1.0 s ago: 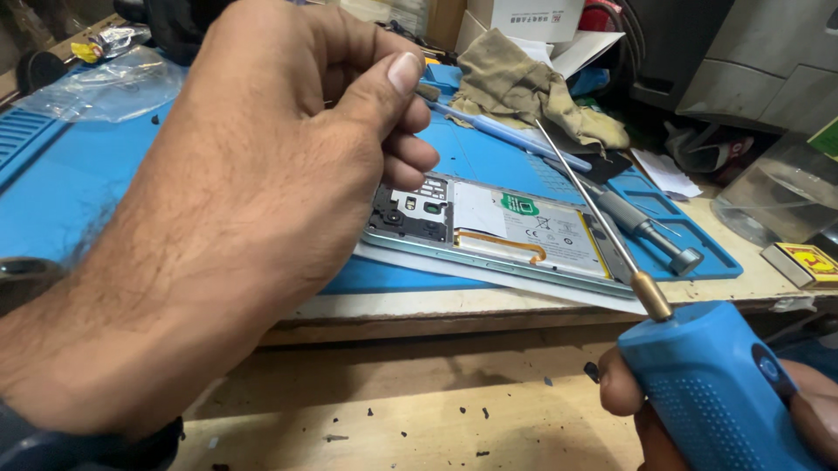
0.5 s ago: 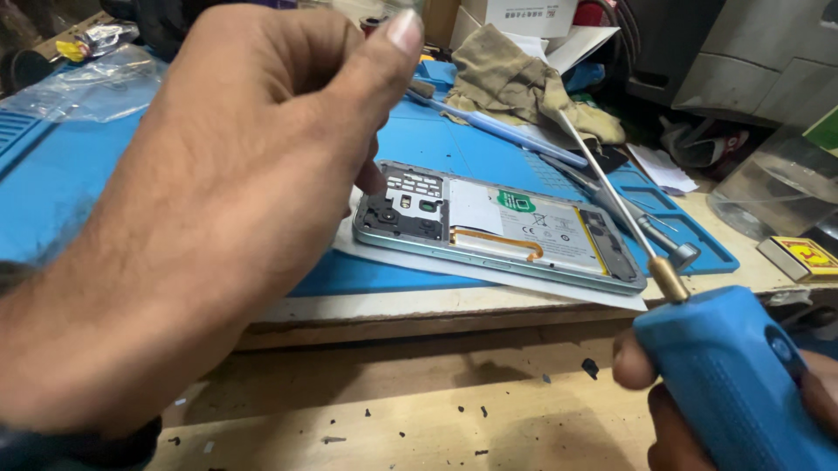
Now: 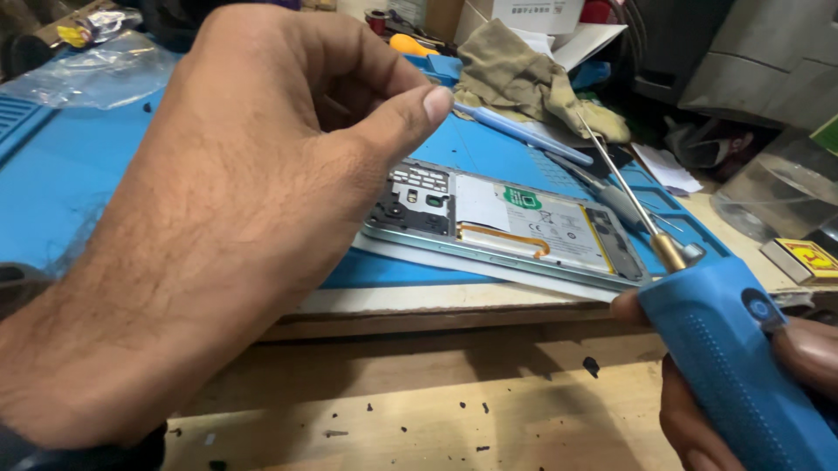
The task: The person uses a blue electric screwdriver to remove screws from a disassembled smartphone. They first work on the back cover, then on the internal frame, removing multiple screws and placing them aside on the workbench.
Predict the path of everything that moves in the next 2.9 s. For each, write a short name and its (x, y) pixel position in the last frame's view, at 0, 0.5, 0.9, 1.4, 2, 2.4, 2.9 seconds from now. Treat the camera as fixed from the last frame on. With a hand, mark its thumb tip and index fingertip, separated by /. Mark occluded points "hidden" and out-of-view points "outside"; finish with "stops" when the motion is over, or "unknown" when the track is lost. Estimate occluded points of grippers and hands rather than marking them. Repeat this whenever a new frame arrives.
blue electric screwdriver: (731, 347) (688, 351) (687, 362) (634, 330) (525, 315) (556, 312) (684, 321)
left hand: (427, 106)/(411, 126) (405, 160)/(398, 116) (422, 263)/(364, 118) (402, 246)/(342, 71) (392, 245)/(343, 41) (392, 244)/(327, 37) (393, 247)/(344, 36)
right hand: (795, 363)/(631, 353) (768, 353)/(614, 351) (731, 344)/(597, 350) (654, 281)/(536, 314) (526, 235)/(418, 303) (546, 222)/(427, 297) (687, 251)/(549, 310)

